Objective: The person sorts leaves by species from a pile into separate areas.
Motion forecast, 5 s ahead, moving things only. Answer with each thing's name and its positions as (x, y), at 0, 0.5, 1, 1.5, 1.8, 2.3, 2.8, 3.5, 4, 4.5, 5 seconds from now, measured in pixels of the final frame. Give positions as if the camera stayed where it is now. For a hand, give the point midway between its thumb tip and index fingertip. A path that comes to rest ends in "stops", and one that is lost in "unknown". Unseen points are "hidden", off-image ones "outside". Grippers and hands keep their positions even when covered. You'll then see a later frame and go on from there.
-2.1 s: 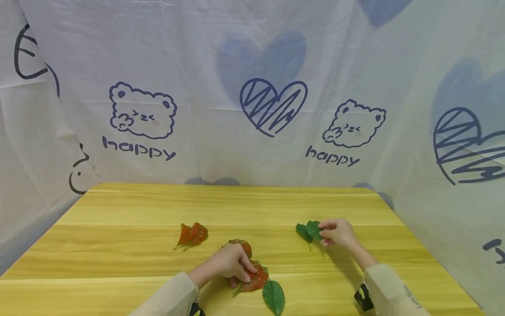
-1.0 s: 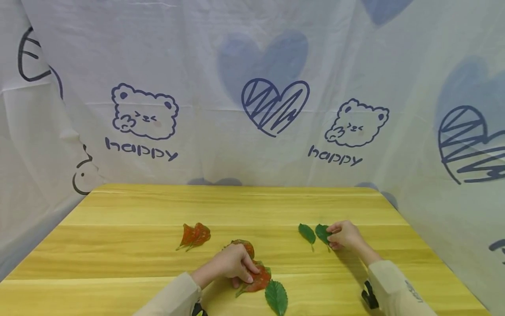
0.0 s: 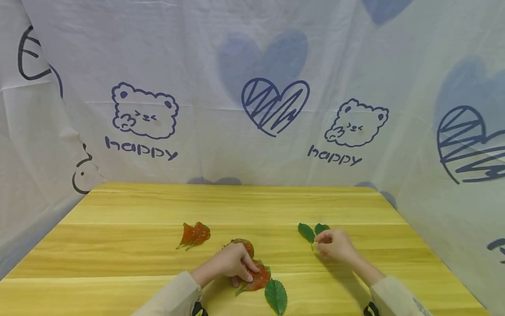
left hand: (254, 271) (253, 271) (254, 271) (254, 270) (254, 270) (255, 269) (258, 260) (252, 257) (242, 238) (240, 233) (245, 242)
right hand: (311, 240) (295, 256) (279, 273) (275, 285) stops

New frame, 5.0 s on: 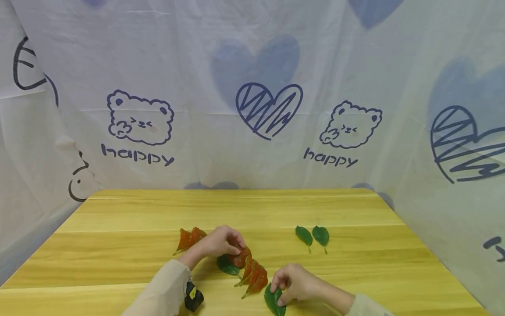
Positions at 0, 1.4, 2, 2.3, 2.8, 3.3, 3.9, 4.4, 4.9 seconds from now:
red leaf: (240, 257) (215, 234) (210, 237) stops
left hand: (242, 245) (219, 226) (211, 231) (211, 234) (210, 233) (230, 236) (252, 255) (255, 267) (251, 276)

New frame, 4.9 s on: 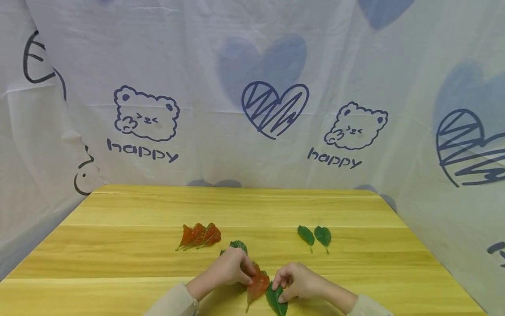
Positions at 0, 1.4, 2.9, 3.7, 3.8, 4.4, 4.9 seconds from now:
veined green leaf: (239, 246) (237, 246) (260, 226) (303, 223) (305, 223) (331, 224) (340, 234)
right hand: (275, 289) (244, 241) (262, 224) (302, 221) (305, 221) (329, 222) (339, 231)

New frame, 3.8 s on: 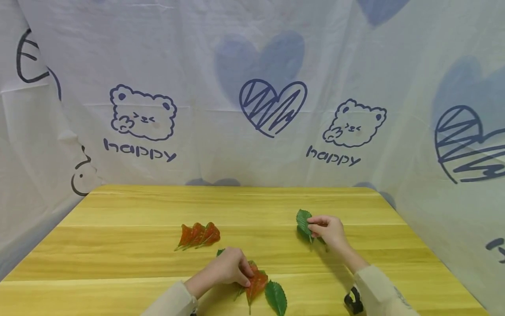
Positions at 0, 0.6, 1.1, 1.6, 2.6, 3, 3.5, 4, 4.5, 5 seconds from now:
veined green leaf: (305, 222) (330, 223) (339, 232) stops
left hand: (250, 275) (250, 276) (250, 276) (250, 275) (250, 275) (250, 275) (251, 274) (251, 271) (252, 265) (250, 262)
right hand: (304, 220) (328, 220) (338, 228) (336, 231) (325, 233) (311, 248) (291, 267) (277, 280) (276, 285) (275, 285)

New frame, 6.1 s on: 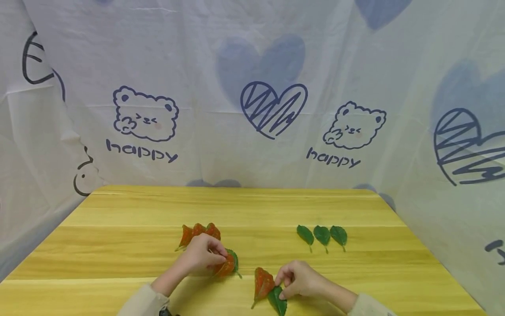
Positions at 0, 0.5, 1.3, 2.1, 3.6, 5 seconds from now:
broad red leaf: (263, 283) (263, 283) (263, 283) (263, 283) (263, 279) (256, 292)
red leaf: (225, 265) (200, 261) (177, 264) stops
left hand: (226, 253) (203, 248) (182, 252) (183, 244) (265, 271) (254, 288)
right hand: (276, 285) (276, 285) (276, 285) (275, 285) (276, 284) (270, 271)

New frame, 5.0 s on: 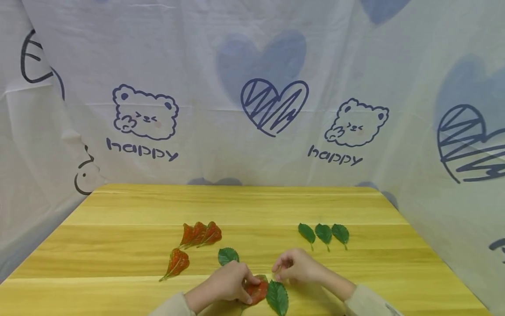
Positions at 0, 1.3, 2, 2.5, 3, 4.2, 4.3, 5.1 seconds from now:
rounded green leaf: (228, 256) (226, 256) (227, 256) (246, 246) (278, 247) (318, 265) stops
right hand: (271, 270) (235, 250) (233, 251) (247, 239) (278, 241) (316, 262) (317, 263) (309, 258)

